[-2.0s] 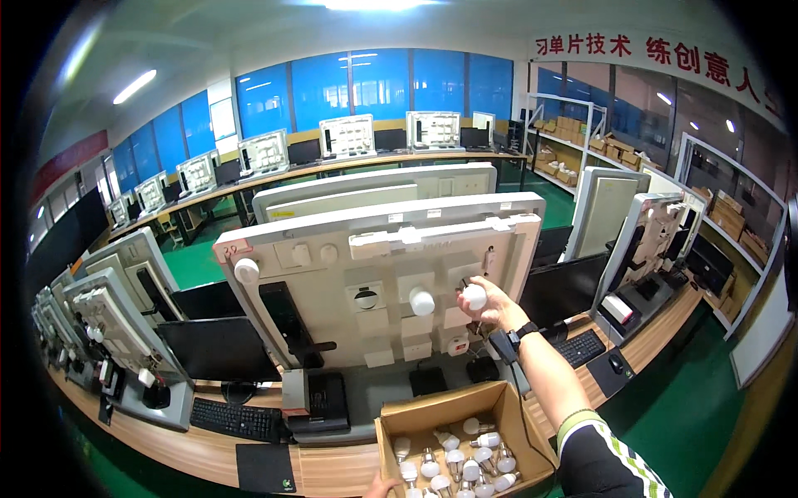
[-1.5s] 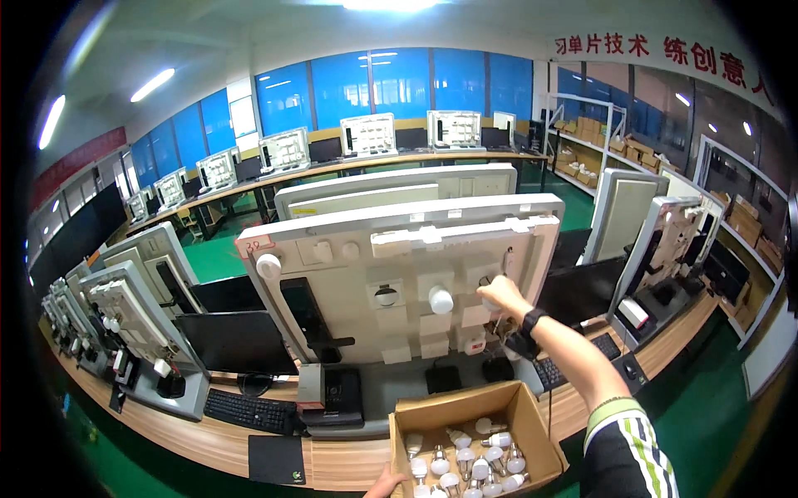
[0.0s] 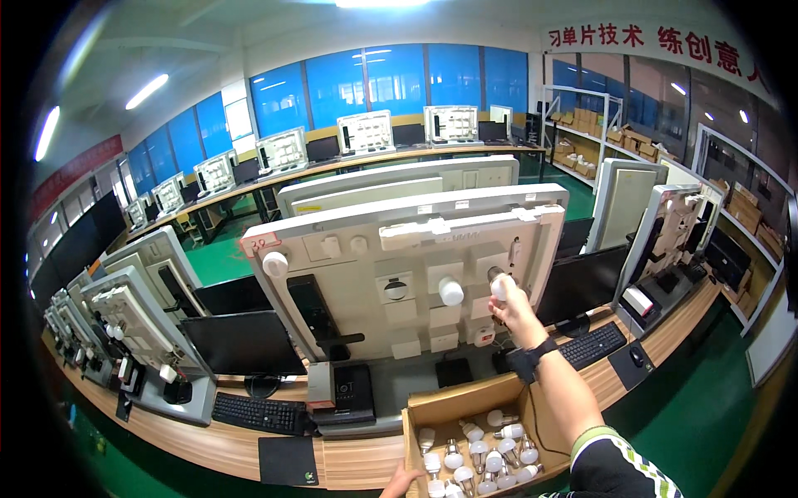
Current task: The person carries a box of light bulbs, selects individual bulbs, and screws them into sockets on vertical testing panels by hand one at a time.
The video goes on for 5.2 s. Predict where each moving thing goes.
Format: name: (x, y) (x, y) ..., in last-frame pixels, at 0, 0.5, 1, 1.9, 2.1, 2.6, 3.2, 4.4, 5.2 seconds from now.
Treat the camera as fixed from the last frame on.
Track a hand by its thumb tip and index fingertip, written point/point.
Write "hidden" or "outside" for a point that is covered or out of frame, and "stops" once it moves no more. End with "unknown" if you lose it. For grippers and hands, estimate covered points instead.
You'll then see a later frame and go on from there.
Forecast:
round white bulb with silver neck: (501, 285) (500, 287) (481, 360) hidden hidden hidden hidden hidden hidden
left hand: (420, 473)/(426, 473) (421, 474)/(421, 467) (425, 474)/(416, 459) (427, 474)/(413, 457) (423, 475)/(414, 462) (415, 477)/(422, 469) (411, 489)/(420, 476) (414, 478)/(421, 474) (417, 479)/(417, 468)
right hand: (505, 277)/(501, 281) (511, 274)/(504, 276) (489, 363)/(488, 354) (471, 319)/(454, 329) (468, 282)/(442, 292) (456, 278)/(445, 291) (454, 274)/(441, 281) (459, 285)/(439, 292) (457, 281)/(445, 296)

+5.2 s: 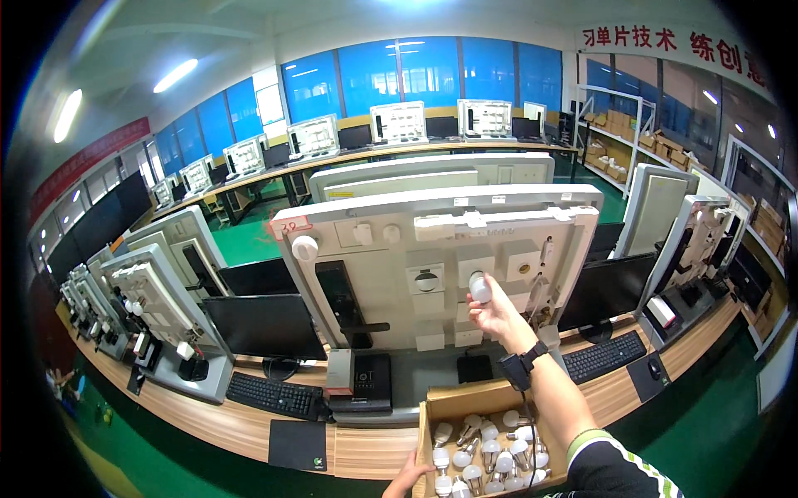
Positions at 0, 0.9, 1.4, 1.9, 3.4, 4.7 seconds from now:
cardboard box of light bulbs: (487, 444) (488, 446) (485, 447) (488, 445) (503, 427) outside
left hand: (427, 473)/(428, 462) (431, 465)/(426, 451) (434, 466)/(423, 447) (435, 467)/(423, 449) (434, 482)/(432, 474) outside
right hand: (488, 276)/(474, 290) (490, 278)/(469, 287) (478, 279)/(481, 291) (492, 278)/(476, 292) (567, 452)/(573, 443) outside

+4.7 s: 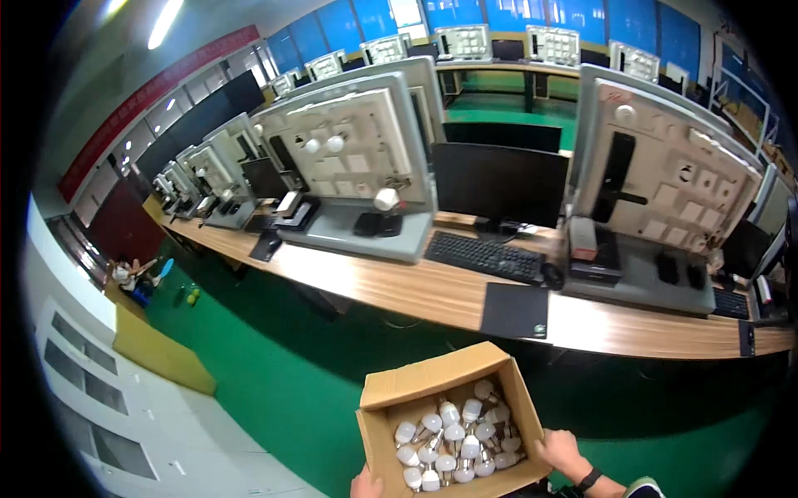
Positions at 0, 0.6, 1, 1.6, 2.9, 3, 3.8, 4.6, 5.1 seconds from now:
cardboard box of light bulbs: (451, 430) (372, 339) (341, 291) (324, 267) (334, 261) (333, 262) (335, 261) (327, 269) (327, 272)
round white bulb with silver neck: (335, 143) (335, 143) (335, 143) (335, 143) (337, 137) (335, 137) (326, 137) (318, 139) (311, 136)
left hand: (382, 478)/(372, 464) (307, 366)/(307, 356) (281, 310)/(283, 305) (280, 277)/(284, 275) (299, 258)/(303, 257) (299, 258)/(304, 257) (307, 254)/(310, 255) (290, 265)/(292, 268) (289, 266)/(296, 260)
right hand: (539, 445)/(546, 444) (447, 353)/(456, 359) (394, 303)/(403, 311) (344, 291)/(351, 293) (352, 148)/(361, 147) (350, 144)/(359, 144) (339, 150)/(353, 147) (346, 139)/(344, 145) (335, 152)/(341, 140)

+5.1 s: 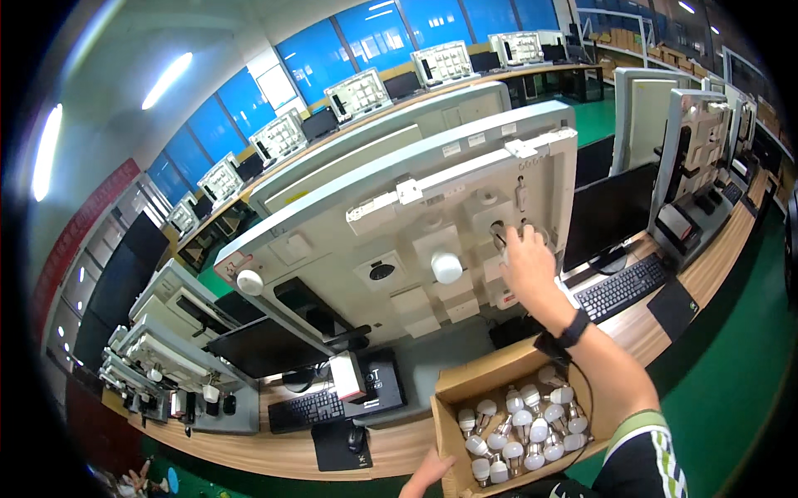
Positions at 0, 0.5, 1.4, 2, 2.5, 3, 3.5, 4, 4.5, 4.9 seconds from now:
cardboard box of light bulbs: (517, 420) (525, 420) (522, 417) (534, 411) (542, 414) (543, 418) (548, 417) (550, 405) (561, 391) (554, 390)
round white bulb with silver neck: (506, 245) (540, 445) hidden hidden hidden hidden hidden hidden hidden hidden
white LED bulb: (445, 266) (445, 266) (449, 267) (453, 273) (445, 267) (438, 262) (432, 257) (423, 259) (453, 274) (444, 260)
left hand: (455, 454)/(446, 439) (412, 291)/(434, 298) (430, 247)/(440, 247) (427, 258)/(425, 270) (419, 253)/(418, 264) unknown
right hand: (506, 259)/(514, 235) (540, 446)/(548, 437) (596, 389)/(602, 382) (595, 393)/(597, 385) (589, 395)/(590, 385) (588, 393)/(592, 389) (585, 387)/(585, 387) (578, 382)/(577, 382) (596, 394)/(601, 390) (593, 390)/(597, 385)

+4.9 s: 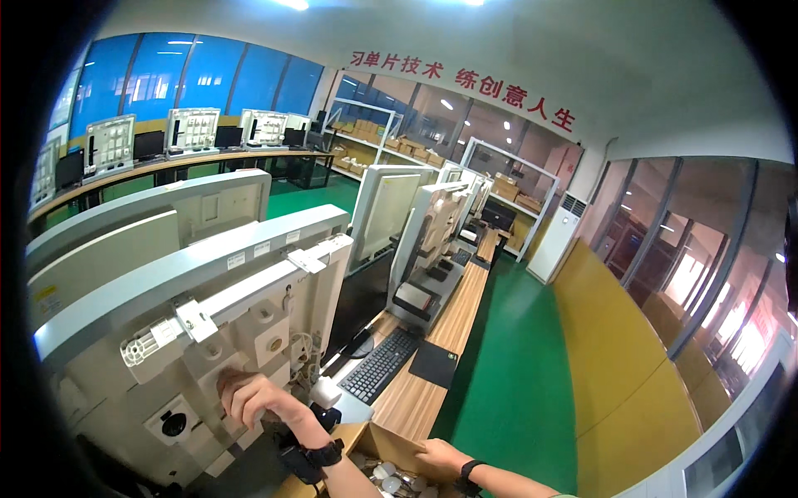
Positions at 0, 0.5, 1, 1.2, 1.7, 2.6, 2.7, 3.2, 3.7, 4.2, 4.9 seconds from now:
cardboard box of light bulbs: (380, 471) outside (377, 497) outside outside outside outside outside outside outside hidden
white LED bulb: (239, 392) (231, 402) (241, 399) (248, 393) (236, 398) (416, 478) outside hidden hidden hidden hidden
left hand: (229, 398)/(231, 395) (226, 379)/(231, 386) (217, 396)/(230, 388) (230, 382)/(252, 379) (214, 389)/(232, 388) (418, 486)/(412, 477) outside outside outside unknown
right hand: (416, 455)/(416, 449) (411, 456)/(414, 451) (409, 452)/(411, 444) (416, 449)/(419, 441) (414, 452)/(418, 446) (416, 454)/(422, 447) (412, 454)/(417, 445) (417, 452)/(421, 447) (419, 460)/(421, 455) outside unknown

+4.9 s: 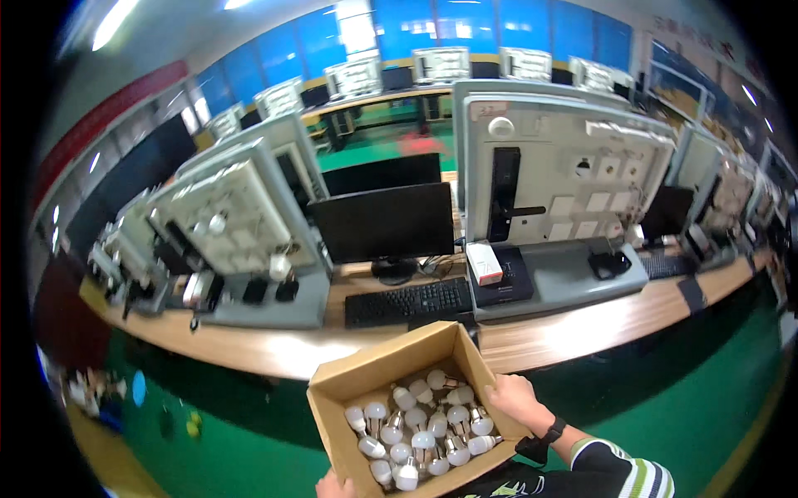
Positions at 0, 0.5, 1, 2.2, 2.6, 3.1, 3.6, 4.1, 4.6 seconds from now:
cardboard box of light bulbs: (411, 420) (340, 347) (287, 367) (206, 352) (212, 349) (220, 337) (234, 342) stops
left hand: (351, 477)/(347, 471) (264, 385)/(267, 376) (248, 353)/(252, 350) (185, 337)/(188, 335) (195, 336)/(199, 334) (204, 325)/(209, 324) stops
right hand: (489, 387)/(501, 389) (393, 366)/(404, 376) (309, 420)/(316, 427) (218, 392)/(224, 397) (228, 375)/(235, 378) (244, 338)/(255, 339) (235, 210)/(241, 218) (236, 222)/(245, 215) (238, 219)/(249, 216)

